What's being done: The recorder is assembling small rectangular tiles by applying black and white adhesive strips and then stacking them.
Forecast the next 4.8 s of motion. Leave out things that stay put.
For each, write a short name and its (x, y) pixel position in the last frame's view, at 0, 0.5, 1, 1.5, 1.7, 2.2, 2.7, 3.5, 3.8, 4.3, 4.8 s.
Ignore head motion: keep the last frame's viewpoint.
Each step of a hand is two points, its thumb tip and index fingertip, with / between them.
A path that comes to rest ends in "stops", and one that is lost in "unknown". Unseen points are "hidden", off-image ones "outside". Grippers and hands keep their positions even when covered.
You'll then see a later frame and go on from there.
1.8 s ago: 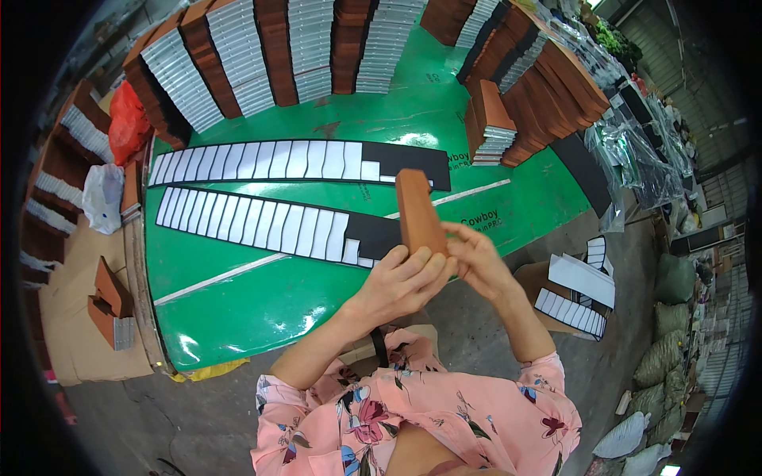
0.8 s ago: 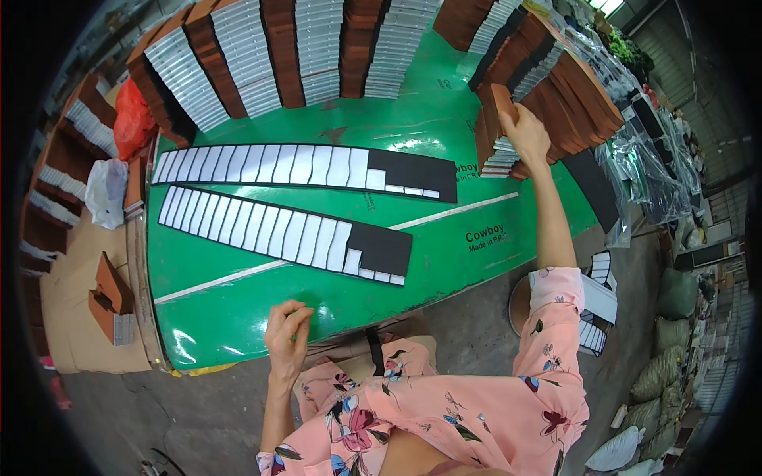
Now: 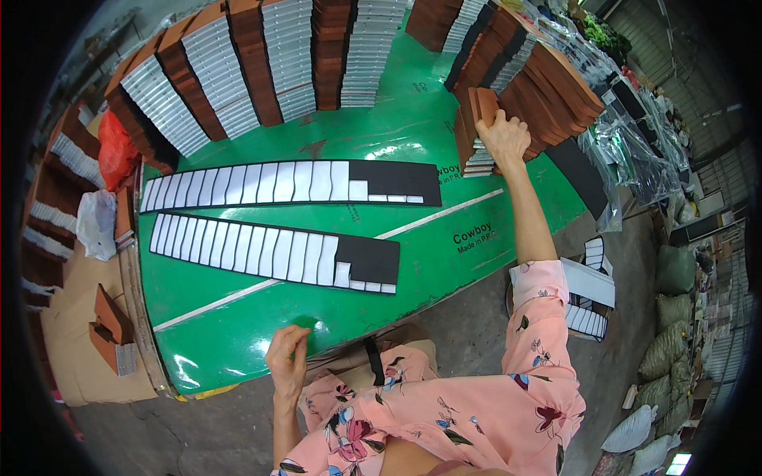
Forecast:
brown wood-grain tile: (486, 106) (467, 103) (488, 114) stops
brown wood-grain tile: (112, 313) (112, 313) (112, 313) (107, 312) (139, 308) (284, 320) (327, 313) (343, 318) (342, 319) (338, 318) (333, 317)
small black adhesive pad: hidden hidden hidden hidden hidden hidden hidden hidden hidden (371, 278) (351, 314)
left hand: (304, 338)/(304, 332) (293, 340)/(295, 333) (160, 356)/(153, 350) (128, 316)/(111, 313) (166, 327)/(147, 316) (325, 352)/(318, 325) (301, 328)/(289, 310) (321, 338)/(309, 325) (323, 338)/(309, 324) (324, 333)/(311, 319) (324, 333)/(309, 315)
right hand: (480, 124)/(498, 117) (478, 117)/(489, 112) (397, 195)/(394, 195) (398, 240)/(398, 238) (359, 280)/(354, 275) (336, 344)/(323, 323) (379, 310)/(367, 296) (362, 281)/(365, 270) (366, 277)/(369, 274) (375, 274)/(378, 278) (357, 309)/(341, 306)

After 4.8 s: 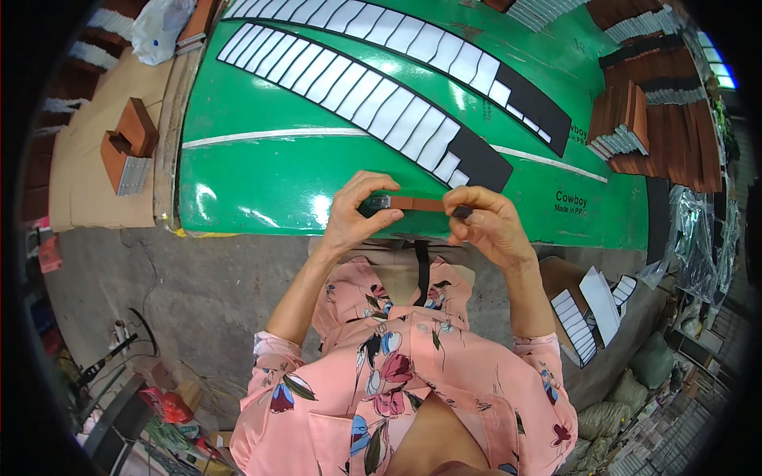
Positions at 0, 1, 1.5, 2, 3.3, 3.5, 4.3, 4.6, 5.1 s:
brown wood-grain tile: (423, 203) (418, 204) (425, 205) (425, 205) (418, 204) (418, 204) (440, 209) stops
small black adhesive pad: (462, 212) (434, 203) (411, 231) (408, 261) (401, 205) (401, 204) (402, 212) stops
left hand: (401, 216)/(394, 190) (401, 215)/(392, 190) (399, 235)/(399, 222) (386, 277)/(393, 248) (396, 216)/(392, 195) (395, 214)/(392, 195) (392, 222)/(400, 202) stops
right hand: (473, 209)/(454, 197) (440, 205)/(427, 200) (428, 238)/(419, 220) (420, 263)/(413, 244) (412, 213)/(413, 198) (412, 212)/(413, 196) (487, 137)/(483, 124) (507, 88)/(506, 84) (518, 81)/(514, 75)

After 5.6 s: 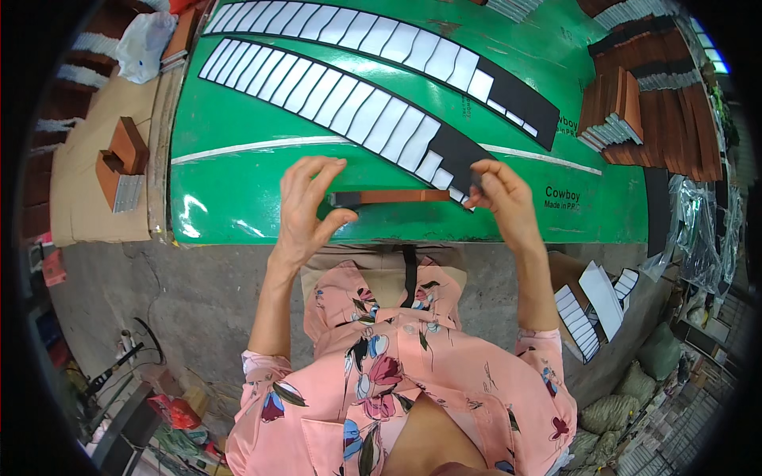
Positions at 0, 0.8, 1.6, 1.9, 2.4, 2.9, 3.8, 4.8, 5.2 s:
small black adhesive pad: (476, 180) (428, 274) (437, 194) stops
left hand: (349, 199)/(341, 170) (411, 294)/(423, 281) (363, 211)/(347, 177) (364, 211)/(347, 180) (362, 207)/(349, 181) (354, 198)/(346, 180) (361, 200)/(348, 186) stops
right hand: (483, 177)/(472, 170) (434, 287)/(419, 276) (450, 205)/(447, 190) stops

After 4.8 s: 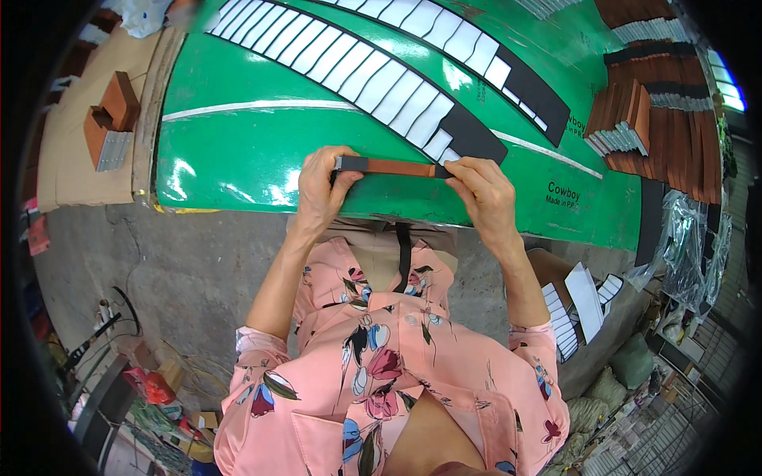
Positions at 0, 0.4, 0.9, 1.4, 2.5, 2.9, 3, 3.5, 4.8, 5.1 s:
brown wood-grain tile: (396, 167) (396, 168) (383, 165) (382, 166) (584, 154) (642, 104) (641, 103) (635, 109) (623, 108) (619, 115)
small black adhesive pad: (354, 163) (352, 164) (338, 162) (340, 160) hidden hidden hidden hidden hidden hidden
left hand: (361, 173)/(351, 157) (360, 173)/(349, 161) (345, 169)/(341, 155) (344, 168)/(338, 156) (557, 181)/(559, 210) (545, 183)/(542, 193) (548, 174)/(546, 183) (594, 98)/(575, 101) (609, 96)/(601, 114) (610, 105)/(598, 119)
right hand: (452, 183)/(452, 166) (453, 186)/(456, 165) (449, 194)/(442, 176) (439, 192)/(439, 165) (558, 208)/(599, 164) (629, 111)/(654, 118) (631, 107)/(650, 117) (596, 166)/(598, 161) (620, 151)/(610, 133) (619, 160)/(594, 145)

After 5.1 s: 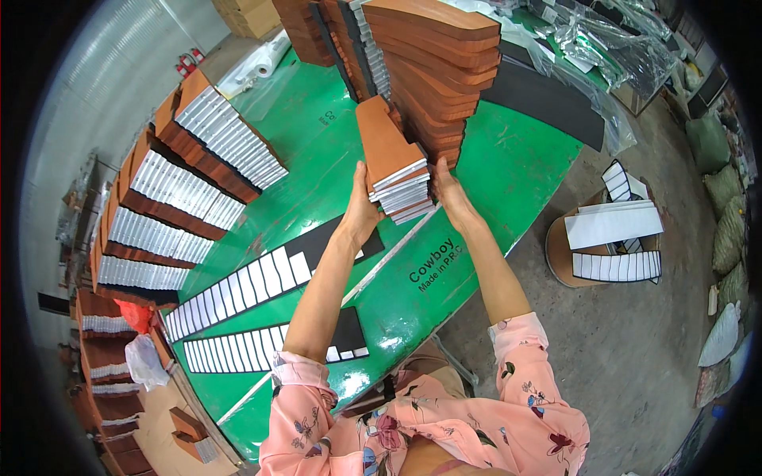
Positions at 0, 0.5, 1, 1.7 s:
brown wood-grain tile: (386, 140) (422, 192) (485, 260) (480, 251)
short stack of brown tiles: (394, 164) (427, 206) (485, 266) (482, 258)
left hand: (361, 162)/(388, 164) (391, 211)/(409, 205) (450, 272)/(456, 262) (511, 318)/(519, 281)
right hand: (438, 159)/(424, 170) (462, 215)/(446, 213) (507, 288)/(489, 282) (524, 286)/(506, 270)

